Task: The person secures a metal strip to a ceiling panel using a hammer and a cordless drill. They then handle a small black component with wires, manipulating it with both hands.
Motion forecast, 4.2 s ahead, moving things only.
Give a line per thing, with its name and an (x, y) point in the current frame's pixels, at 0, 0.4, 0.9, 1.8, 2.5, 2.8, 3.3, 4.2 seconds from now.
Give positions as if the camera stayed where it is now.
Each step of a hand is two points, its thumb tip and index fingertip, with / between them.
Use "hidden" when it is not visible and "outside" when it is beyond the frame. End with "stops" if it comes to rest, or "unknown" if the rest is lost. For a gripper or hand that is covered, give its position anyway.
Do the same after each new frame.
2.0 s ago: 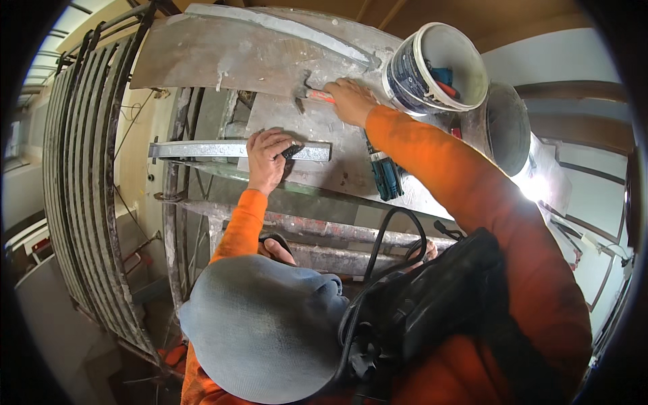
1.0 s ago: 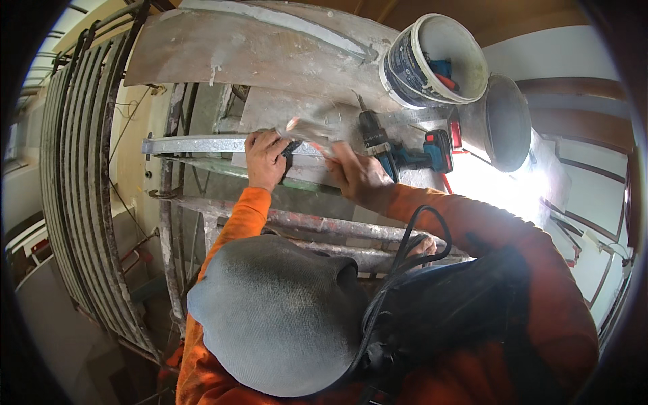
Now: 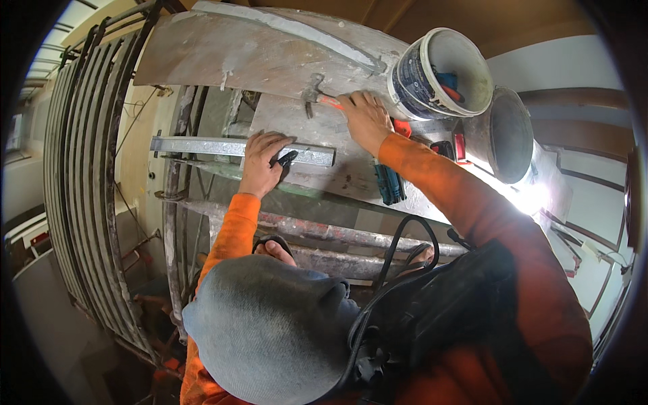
claw hammer with orange and black handle: (330, 101) (355, 107) stops
galvanized metal channel strip: (237, 148) (235, 147) (238, 147) (234, 142) (235, 36) outside (184, 48) (170, 75)
left hand: (276, 161)/(290, 140) (281, 160)/(293, 143) (280, 160)/(298, 144) (289, 154)/(295, 135) outside outside outside (104, 70)/(105, 74)
right hand: (346, 112)/(339, 96) (302, 160)/(308, 154) (311, 156)/(321, 158) (301, 149)/(302, 150) outside unknown

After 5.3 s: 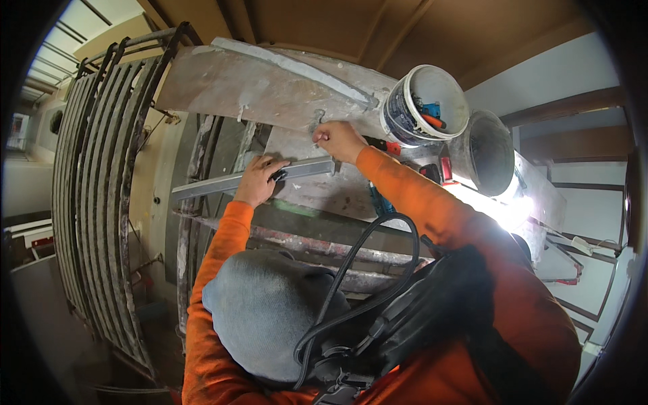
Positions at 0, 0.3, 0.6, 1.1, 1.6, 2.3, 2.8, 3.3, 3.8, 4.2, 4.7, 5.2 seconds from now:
claw hammer with orange and black handle: (373, 142) (373, 142) (373, 142) (373, 142) (373, 142) (373, 142) (336, 133) (290, 142) (277, 158) (285, 155) (267, 143) (279, 162)
galvanized metal channel strip: (243, 179) (234, 179) (234, 177) (241, 171) (238, 154) (255, 162) (262, 163) (263, 163) (259, 162) (256, 162) stops
left hand: (271, 178)/(285, 161) (266, 174)/(275, 155) (276, 177)/(280, 162) (231, 169)/(226, 154) (241, 165)/(235, 162) (235, 166)/(232, 153) (255, 159)/(258, 155) (252, 172)/(259, 157) (252, 173)/(255, 159) (255, 171)/(261, 157) stops
right hand: (320, 142)/(316, 140) (305, 154)/(302, 152) (289, 162)/(289, 154) (291, 157)/(273, 145) (288, 194)/(279, 161) (290, 159)/(281, 142) (347, 138)/(340, 125) (298, 147)/(292, 136) (290, 167)/(283, 155) (289, 165)/(288, 156) (275, 157)/(275, 142) (288, 171)/(290, 159)

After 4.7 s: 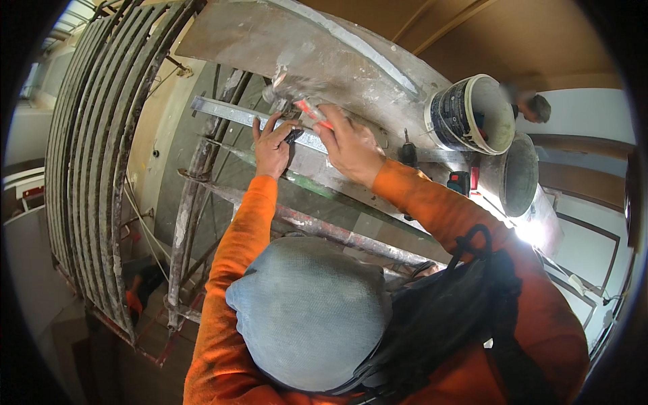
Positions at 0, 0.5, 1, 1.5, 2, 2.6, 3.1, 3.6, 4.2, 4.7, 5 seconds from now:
claw hammer with orange and black handle: (312, 113) (315, 135) (320, 112) (320, 133) (371, 113) (361, 115) stops
galvanized metal channel strip: (280, 127) (282, 128) (283, 129) (287, 131) (282, 125) (316, 122) (306, 116) (313, 124) (334, 123) (372, 150) (372, 150)
whitish metal channel strip: (349, 38) (349, 38) (349, 38) (349, 38) (349, 38) (349, 38) (349, 38) (349, 38) (344, 41) (316, 37) (282, 32)
left hand: (281, 140)/(294, 129) (279, 141)/(294, 127) (281, 141)/(293, 127) (282, 141)/(293, 128) (277, 147)/(292, 124) (263, 148)/(282, 122) (261, 149)/(280, 122) (263, 146)/(282, 122) (280, 147)/(289, 121) (260, 61)/(265, 57) (284, 11)/(302, 8)
right hand: (320, 132)/(322, 114) (323, 148)/(327, 135) (324, 131)/(328, 119) (324, 147)/(328, 133) (376, 119)/(374, 106) (297, 138)/(300, 127) (287, 141)/(289, 139) (320, 65)/(323, 69) (385, 111)/(388, 101) (362, 91)/(362, 78) (379, 84)/(380, 70)

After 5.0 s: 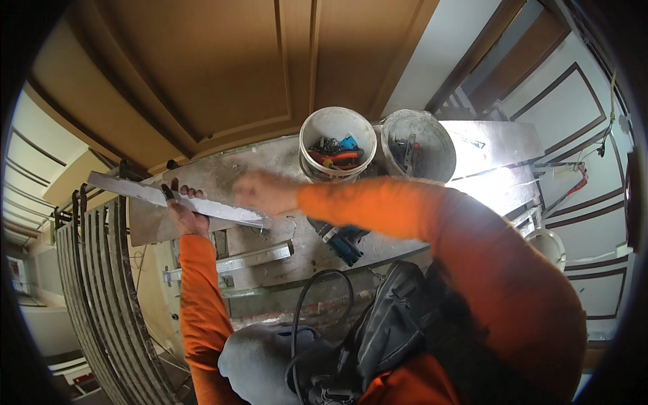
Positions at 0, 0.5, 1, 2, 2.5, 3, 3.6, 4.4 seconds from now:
whitish metal channel strip: (180, 200) (130, 125) (183, 77) (146, 120) (139, 122) (140, 139) (135, 132) (163, 85)
orange-handled pliers: (342, 157) (323, 156) (338, 141) (323, 149) (323, 137) (293, 150) (276, 157) (271, 165)
left hand: (168, 192)/(175, 181) (117, 110)/(138, 104) (178, 64)/(191, 52) (126, 101)/(153, 92) (128, 108)/(148, 106) (112, 125)/(131, 121) (109, 122)/(130, 117) (160, 75)/(154, 70)
right hand: (245, 200)/(243, 187) (333, 165)/(335, 162) (337, 138)/(349, 130) (330, 142)/(326, 140) (343, 139)/(338, 135) (309, 165)/(296, 155) (285, 171)/(275, 154) (277, 181)/(287, 173)

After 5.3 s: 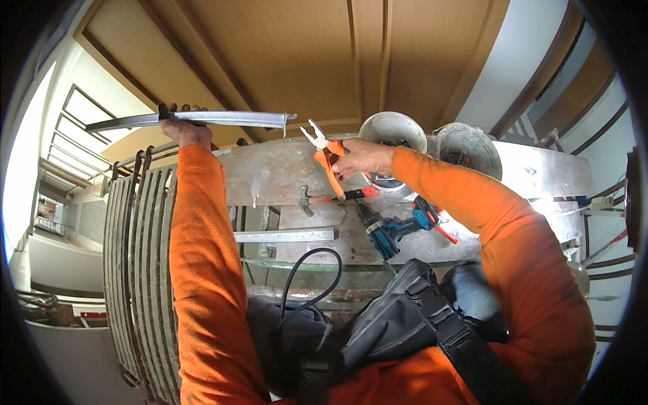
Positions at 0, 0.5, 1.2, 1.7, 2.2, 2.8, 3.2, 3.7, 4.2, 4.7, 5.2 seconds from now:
whitish metal channel strip: (192, 117) (178, 123) (169, 111) (167, 109) (168, 107) (198, 87) (305, 69) (229, 63) (235, 63) (226, 83) (205, 193)
orange-handled pliers: (327, 152) (315, 164) (308, 162) (307, 165) (308, 165) (314, 160) (322, 161) (330, 144) (316, 152) (318, 157) (388, 132)
left hand: (160, 107)/(172, 108) (132, 123)/(155, 95) (120, 112)/(152, 76) (118, 109)/(151, 72) (121, 104)/(153, 70) (175, 50)/(193, 53) (326, 67)/(320, 69) (235, 42)/(238, 48) (250, 30)/(245, 52) (216, 55)/(211, 56) (218, 186)/(211, 179)
right hand: (331, 170)/(324, 158) (323, 183)/(316, 175) (309, 180)/(305, 176) (308, 185)/(304, 174) (307, 186)/(307, 178) (311, 175)/(317, 168) (329, 178)/(337, 173) (332, 165)/(334, 154) (322, 167)/(320, 163) (333, 168)/(329, 163) (399, 134)/(396, 130)

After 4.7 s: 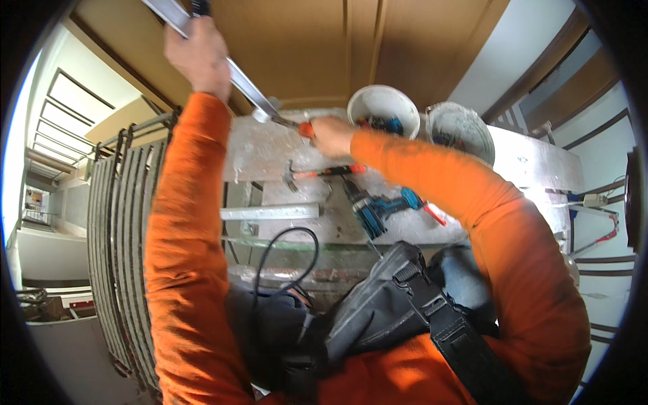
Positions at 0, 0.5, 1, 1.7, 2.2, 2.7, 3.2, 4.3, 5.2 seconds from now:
whitish metal channel strip: (208, 46) (187, 161) (229, 243) (261, 222) (261, 223) (263, 226) (260, 222) stops
orange-handled pliers: (305, 130) (381, 107) (396, 114) (381, 124) stops
blue and black cordless drill: (379, 207) (379, 207) (379, 207) (379, 207) (379, 207) (379, 207) (379, 207) (379, 207) (374, 193)
left hand: (200, 20)/(195, 20) (197, 160)/(189, 152) (243, 239)/(241, 236) (239, 218)/(251, 210) (244, 226)/(250, 225) (243, 236)/(248, 240) (262, 201)/(262, 187) (242, 222)/(255, 210) (268, 195)/(277, 190)
right hand: (319, 142)/(316, 137) (390, 110)/(387, 106) (404, 121)/(397, 112) (336, 167)/(334, 165) (336, 181)/(332, 182) (330, 183)/(327, 182) (269, 191)/(274, 192) (316, 173)/(306, 166) (385, 209)/(373, 189)

